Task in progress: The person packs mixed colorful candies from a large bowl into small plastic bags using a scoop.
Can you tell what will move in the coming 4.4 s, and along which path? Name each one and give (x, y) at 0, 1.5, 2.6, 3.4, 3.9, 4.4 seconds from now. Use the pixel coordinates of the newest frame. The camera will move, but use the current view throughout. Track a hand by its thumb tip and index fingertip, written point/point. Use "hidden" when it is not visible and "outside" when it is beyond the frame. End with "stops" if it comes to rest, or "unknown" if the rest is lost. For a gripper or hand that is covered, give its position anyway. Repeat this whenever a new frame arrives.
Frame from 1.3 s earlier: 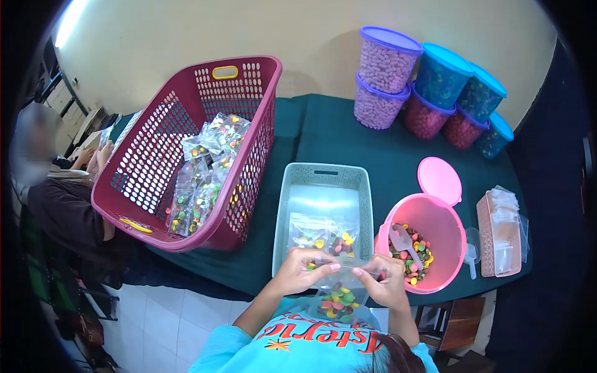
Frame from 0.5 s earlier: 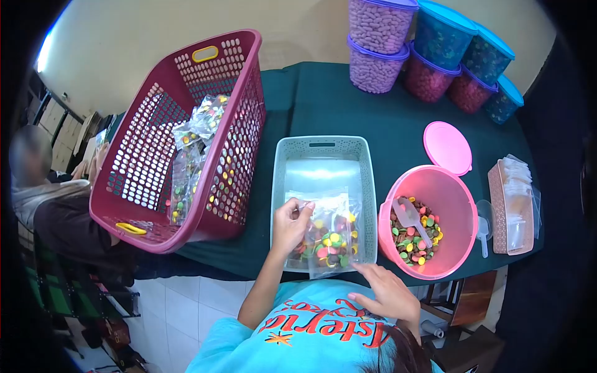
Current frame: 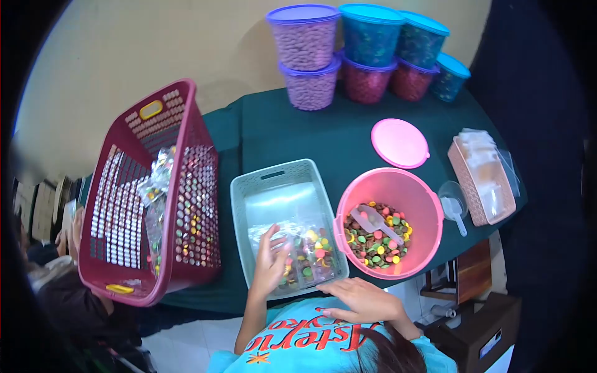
clear zip bag of candies: hidden (503, 174) (312, 269) (309, 270) (306, 254) (306, 258)
left hand: (290, 247)/(276, 226) (495, 186)/(493, 180) (287, 323)/(296, 306) (340, 327)/(311, 316) (335, 298)/(327, 293) (245, 234)/(236, 208)
right hand: (327, 314)/(323, 286) (467, 279)/(467, 272) (307, 322)/(301, 293) (310, 339)/(327, 302) (322, 305)/(324, 284) (338, 278)/(333, 266)

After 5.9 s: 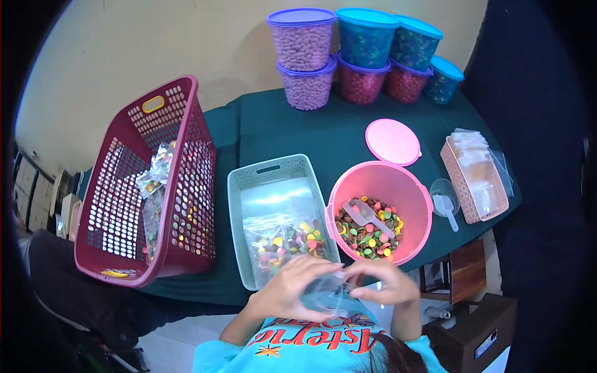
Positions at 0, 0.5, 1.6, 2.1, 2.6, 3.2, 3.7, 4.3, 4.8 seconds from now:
clear zip bag of candies: (325, 295) (284, 283) (334, 269) (336, 273) (335, 265) (328, 245) (341, 241) (305, 248) (307, 247)
translucent plastic candy scoop: (365, 215) (363, 214) (361, 199) (360, 218) (369, 228) (375, 206) (354, 222) (372, 212) (361, 232)
left hand: (325, 314)/(339, 265) (304, 319)/(283, 248) (335, 304)/(346, 239) (339, 306)/(345, 241) (341, 298)/(346, 237) (346, 264)/(325, 220) (359, 256)/(342, 212) (283, 240)/(312, 219) (289, 249)/(311, 215)
right hand: (353, 295)/(344, 278) (378, 226)/(379, 216) (373, 203)/(371, 198) (375, 212)/(367, 210) (372, 222)/(373, 224) (385, 195)/(384, 196) (371, 218)/(377, 214) (378, 205)/(377, 201) (374, 221)/(368, 221)

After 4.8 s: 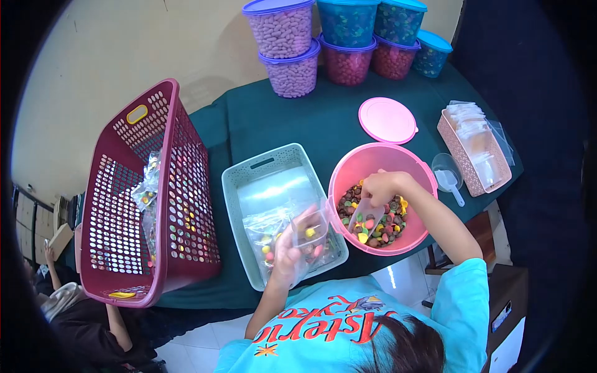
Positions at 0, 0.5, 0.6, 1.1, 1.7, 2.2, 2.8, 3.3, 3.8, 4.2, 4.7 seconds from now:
clear zip bag of candies: (312, 242) (334, 231) (339, 226) (332, 237) (330, 229) (330, 250) (331, 253) (325, 276) (316, 263) (316, 275) (305, 275)
translucent plastic candy scoop: (367, 217) (377, 185) (369, 183) (377, 184) (372, 200) stops
left hand: (293, 249)/(312, 207) (356, 253)/(329, 201) (361, 248)/(333, 197) (357, 250)/(321, 205) (346, 246)/(309, 195) (310, 232)/(308, 226) (304, 229)/(304, 221) (298, 244)/(301, 247) (304, 238)/(307, 237) (312, 260)/(311, 259) (303, 268)/(304, 266)
right hand: (378, 205)/(372, 205) (394, 171)/(383, 173) (388, 169)/(385, 167) (400, 181)/(402, 172) (374, 217)/(372, 220) (360, 214)/(356, 219) (361, 212)/(359, 217) (347, 241)/(348, 241) (337, 237)/(337, 235) (331, 259)/(333, 260) (311, 268)/(314, 266)

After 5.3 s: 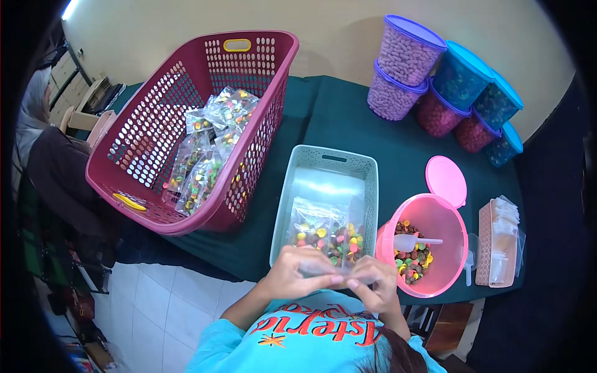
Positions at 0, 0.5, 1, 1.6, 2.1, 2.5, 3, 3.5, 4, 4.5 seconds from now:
clear zip bag of candies: (334, 275) (323, 294) (295, 253) (314, 241) (333, 244) stops
clear zip bag of candies: hidden hidden hidden hidden hidden hidden (504, 268) (500, 268) (519, 266) (458, 262)
left hand: (336, 277)/(338, 271) (303, 309)/(300, 305) (264, 226)/(273, 207) (311, 261)/(299, 230) (328, 249)/(323, 223) (480, 277)/(486, 259) (491, 269)/(493, 265) (485, 266)/(486, 263) (502, 277)/(509, 262) (445, 319)/(448, 281)
right hand: (350, 278)/(353, 276) (346, 316)/(352, 312) (304, 268)/(308, 242) (307, 231)/(321, 210) (361, 302)/(363, 280) (461, 322)/(464, 311) (491, 272)/(497, 269) (489, 275)/(489, 272) (511, 271)/(510, 270) (420, 305)/(426, 309)

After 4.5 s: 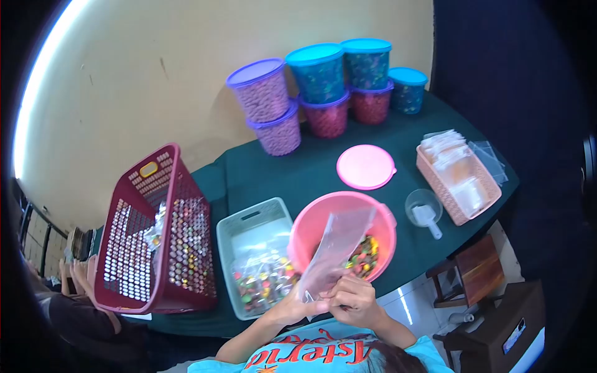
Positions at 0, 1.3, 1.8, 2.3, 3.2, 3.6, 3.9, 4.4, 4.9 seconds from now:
clear zip bag of candies: (334, 247) (229, 255) (210, 258) (205, 254) (219, 270) (227, 260) (204, 248) (203, 264) (244, 298)
translucent plastic candy scoop: hidden (339, 250) (311, 239) (273, 289) (229, 278) (235, 264) (221, 256) (239, 279) (274, 303)
left hand: (328, 307)/(343, 266) (235, 273)/(254, 259) (219, 267)/(232, 253) (217, 266)/(231, 249) (232, 288)/(245, 266) (247, 277)/(258, 258) (217, 261)/(229, 242) (213, 271)/(223, 255) (257, 338)/(218, 288)
right hand: (324, 300)/(332, 301) (356, 251)/(351, 244) (330, 259)/(327, 244) (296, 307)/(298, 302) (255, 304)/(246, 282) (263, 296)/(252, 273) (257, 288)/(257, 277) (267, 304)/(265, 296) (298, 313)/(298, 302)

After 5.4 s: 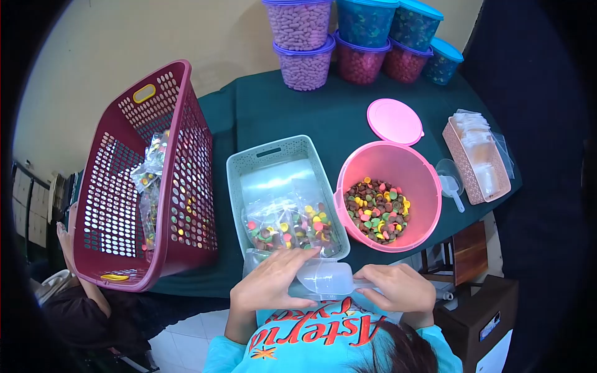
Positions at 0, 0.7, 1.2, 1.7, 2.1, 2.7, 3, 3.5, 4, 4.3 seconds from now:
clear zip bag of candies: (297, 275) (322, 293) (339, 285) (344, 264) (332, 242) (335, 236) (345, 241) (345, 247) (322, 232) (342, 223)
translucent plastic candy scoop: (330, 279) (381, 178) (362, 190) (372, 214) (371, 209) (390, 190) (371, 216) (385, 217) (378, 185) (364, 183)
left hand: (316, 307)/(316, 253) (326, 327)/(324, 264) (342, 320)/(342, 257) (344, 302)/(349, 238) (345, 271)/(331, 217) (349, 266)/(328, 212) (358, 267)/(338, 216) (361, 268)/(337, 218) (317, 272)/(321, 208) (336, 252)/(346, 203)
right hand: (362, 293)/(363, 280) (392, 189)/(394, 185) (379, 195)/(378, 191) (376, 208)/(379, 208) (377, 203)/(382, 204) (402, 178)/(400, 183) (390, 201)/(399, 199) (404, 212)/(416, 212) (389, 186)/(389, 184) (371, 183)/(373, 183)

